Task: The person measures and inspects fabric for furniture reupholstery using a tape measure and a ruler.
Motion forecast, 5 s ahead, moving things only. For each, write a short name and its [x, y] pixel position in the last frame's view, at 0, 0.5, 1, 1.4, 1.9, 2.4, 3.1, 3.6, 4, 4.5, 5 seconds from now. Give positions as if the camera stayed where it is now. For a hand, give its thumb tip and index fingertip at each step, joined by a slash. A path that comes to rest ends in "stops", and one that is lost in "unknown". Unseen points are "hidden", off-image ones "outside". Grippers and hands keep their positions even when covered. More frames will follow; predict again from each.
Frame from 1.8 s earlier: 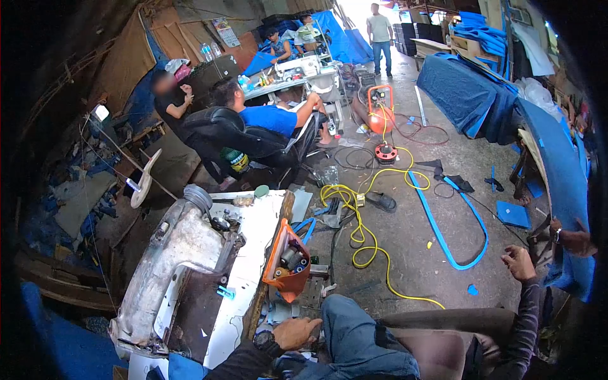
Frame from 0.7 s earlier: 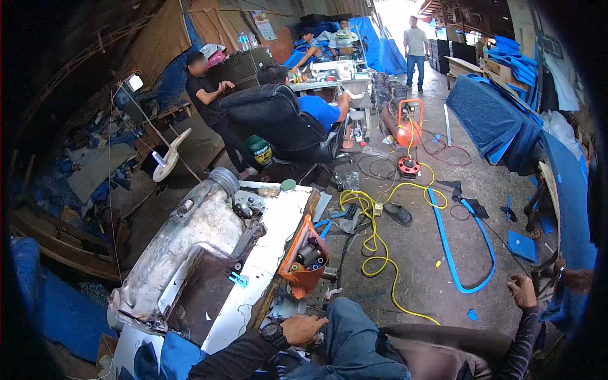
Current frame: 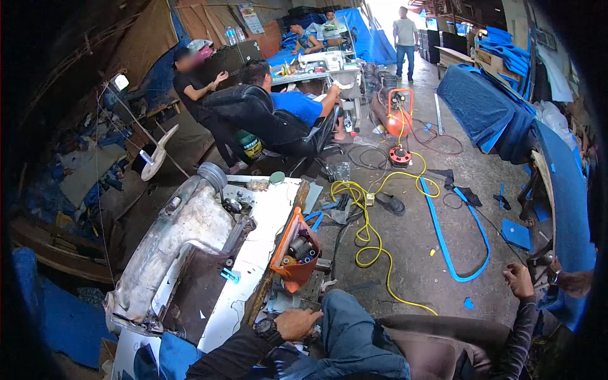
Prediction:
left hand: [313, 329]/[321, 312] [313, 332]/[320, 313] [312, 330]/[321, 313] [311, 331]/[320, 313] [314, 331]/[320, 314] [314, 332]/[321, 314] [312, 331]/[321, 313] [311, 329]/[321, 313] [311, 327]/[321, 313] outside unknown
right hand: [507, 273]/[509, 269] [507, 274]/[510, 269] [507, 274]/[508, 270] [507, 274]/[509, 269] [507, 274]/[509, 270] [507, 274]/[509, 269] [506, 274]/[509, 268] [506, 274]/[509, 270] [507, 274]/[509, 269] [476, 271]/[478, 264] [338, 266]/[339, 257]

